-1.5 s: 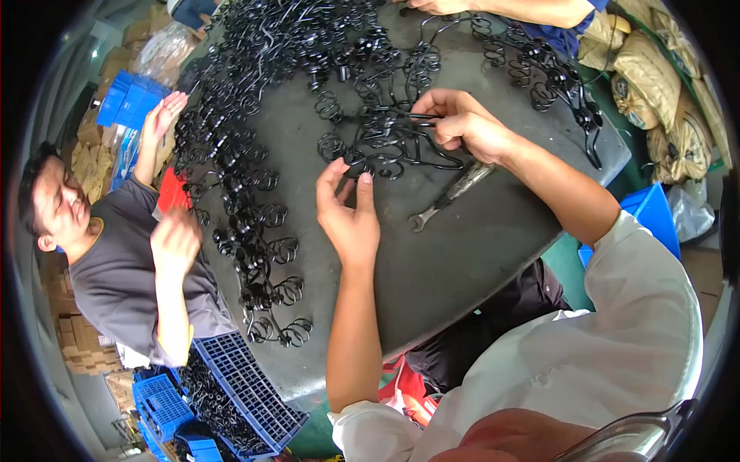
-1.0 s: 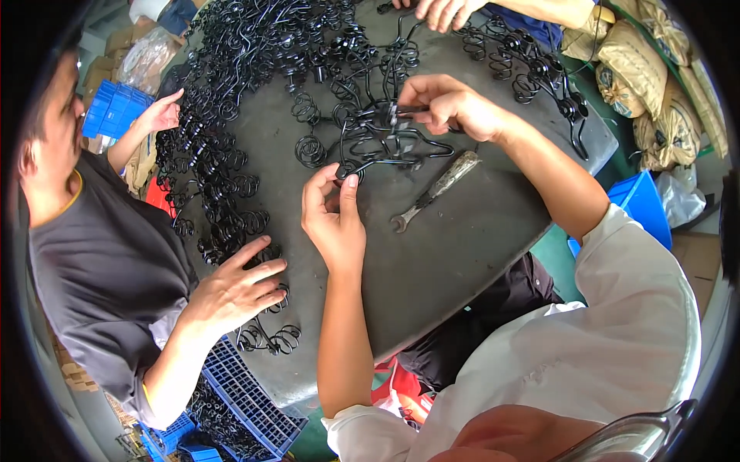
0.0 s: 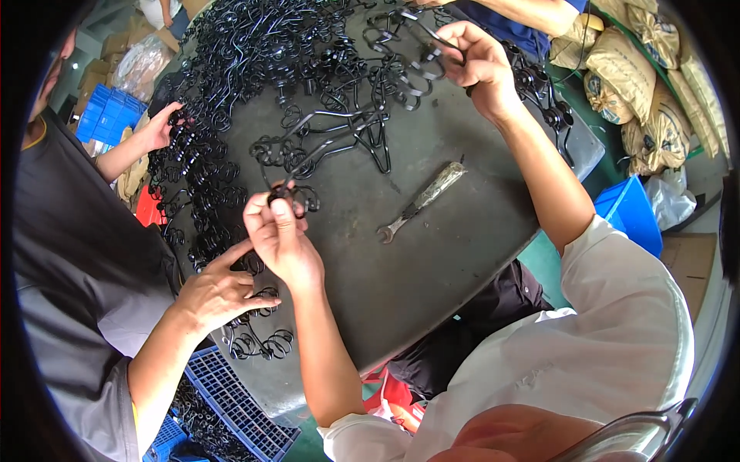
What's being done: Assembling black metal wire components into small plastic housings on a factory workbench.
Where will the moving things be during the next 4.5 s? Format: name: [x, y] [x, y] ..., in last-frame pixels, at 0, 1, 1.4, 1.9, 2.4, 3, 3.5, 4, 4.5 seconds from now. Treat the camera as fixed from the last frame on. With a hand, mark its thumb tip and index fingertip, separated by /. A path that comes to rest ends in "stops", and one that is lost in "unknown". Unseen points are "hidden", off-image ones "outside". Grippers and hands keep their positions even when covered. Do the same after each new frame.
black wire frame with two coil springs: [414, 52] [375, 184] [379, 179] [373, 180] [366, 182] [310, 209] [245, 243] [247, 243] [393, 273]
black wire frame with two coil springs: [314, 150] [368, 165] stops
open-end wrench with wrapped handle: [423, 201] [423, 201] [423, 201] [423, 201] [423, 201] [423, 201] [412, 235] [459, 127] [463, 126]
left hand: [278, 203]/[269, 192] [323, 205]/[313, 193] [339, 234]/[320, 186] [377, 258]/[326, 180] [361, 268]/[297, 190] [229, 224]/[252, 198] [209, 253]/[233, 224] [206, 248]/[229, 224] [372, 224]/[375, 207]
right hand: [466, 81]/[437, 40] [420, 185]/[384, 158] [415, 188]/[389, 151] [414, 185]/[387, 149] [407, 191]/[376, 149] [408, 192]/[398, 144] [429, 230]/[418, 219] [428, 101]/[437, 93] [429, 100]/[438, 95]

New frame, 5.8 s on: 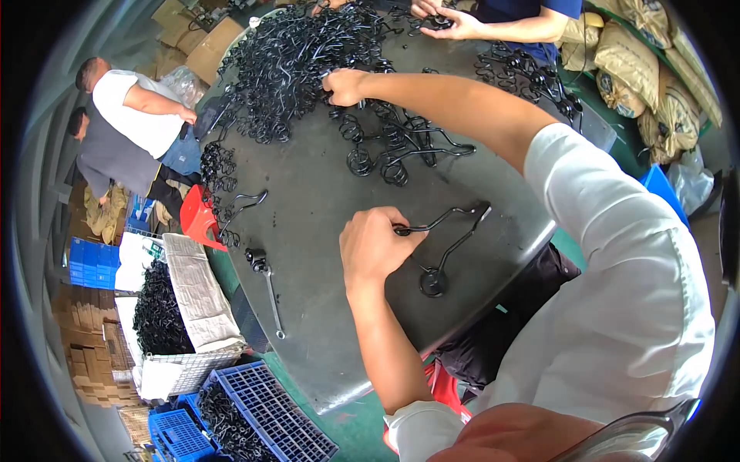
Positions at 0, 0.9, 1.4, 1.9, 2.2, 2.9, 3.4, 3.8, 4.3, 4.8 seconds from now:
black wire frame with two coil springs: [439, 243] [454, 217] stops
black metal clamp with bolt: hidden [310, 115] [364, 162] [399, 168] [410, 151] [398, 179] [385, 190] stops
round black clamp plate: hidden hidden [370, 152] [414, 158] [424, 139] [413, 169] [395, 182] [395, 187] [396, 185] [390, 188]
left hand: [419, 230]/[398, 233] [390, 193]/[395, 216] [371, 180]/[348, 168] [406, 186]/[370, 175] [433, 213]/[425, 238] [387, 188]/[379, 170] [368, 189]/[381, 185] [364, 198]/[378, 192] [379, 193]/[382, 189] [363, 195]/[379, 189]
right hand: [329, 99]/[325, 91] [316, 115]/[291, 106] [379, 169]/[356, 140] [414, 181]/[391, 166] [420, 159]/[408, 155] [408, 192]/[391, 173] [405, 185]/[381, 163] [403, 180]/[407, 185] [410, 177]/[410, 176] [402, 185]/[399, 179]

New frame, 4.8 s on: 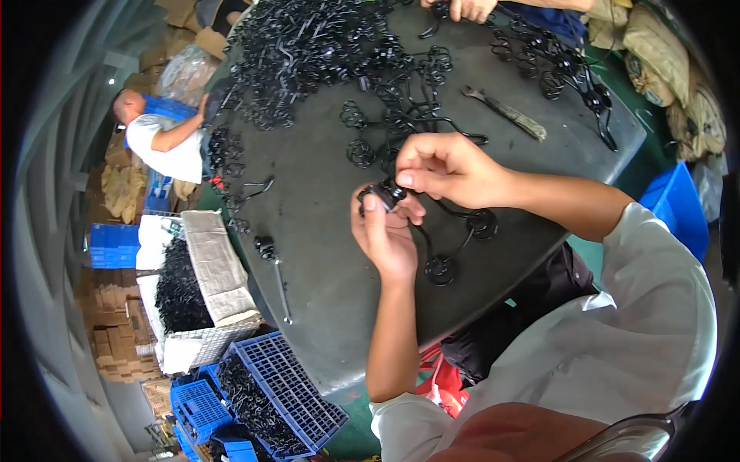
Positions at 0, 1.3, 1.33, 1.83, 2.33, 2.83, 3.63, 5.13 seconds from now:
black metal clamp with bolt: [384, 195] [381, 193] [381, 192] [378, 193] [393, 193] [359, 197] [391, 193] [420, 189]
small black nut: [399, 182] [403, 183] [403, 181] [432, 185] [455, 188] [473, 191] hidden hidden
round black clamp plate: [393, 188] [393, 186] [393, 186] [390, 184] [409, 186] [484, 174] hidden hidden
left hand: [363, 198]/[383, 186] [353, 195]/[396, 186] [353, 195]/[395, 186] [350, 195]/[391, 184] [372, 192]/[400, 186] [335, 195]/[367, 193] [364, 188]/[401, 182] [376, 186]/[401, 186]
right hand: [405, 187]/[402, 179] [413, 186]/[406, 182] [414, 184]/[407, 178] [479, 197]/[474, 185] [417, 206]/[397, 176] [498, 190]/[482, 169] [410, 215]/[377, 175] [425, 201]/[416, 185]

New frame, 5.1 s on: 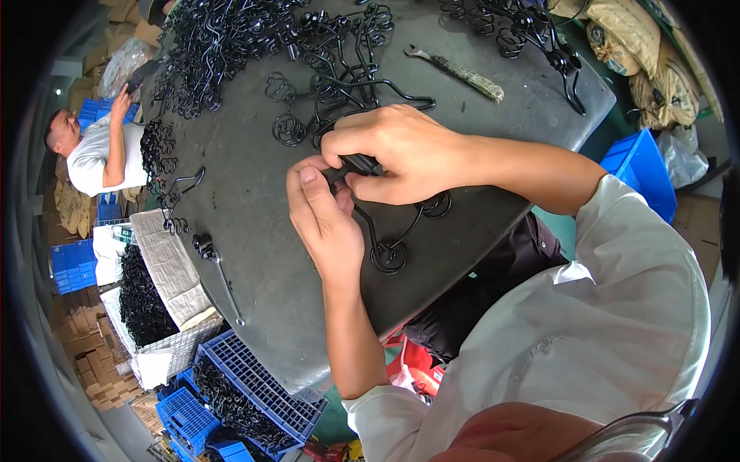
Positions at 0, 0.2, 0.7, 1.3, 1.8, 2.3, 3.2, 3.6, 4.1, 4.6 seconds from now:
black metal clamp with bolt: [353, 166] [357, 166] [369, 125] [357, 154] [361, 166] [367, 172] [367, 172] [366, 173] stops
left hand: [299, 168]/[331, 164] [301, 167]/[332, 167] [270, 177]/[299, 175] [285, 177]/[321, 162] [318, 196]/[321, 195] [343, 207]/[339, 205] [359, 210]/[347, 192] [351, 209]/[338, 196] [355, 217]/[341, 192] [348, 212]/[342, 193]
right hand: [360, 180]/[347, 162] [358, 184]/[352, 166] [367, 149]/[363, 137] [346, 173]/[340, 164] [354, 184]/[351, 176] [366, 191]/[364, 184] stops

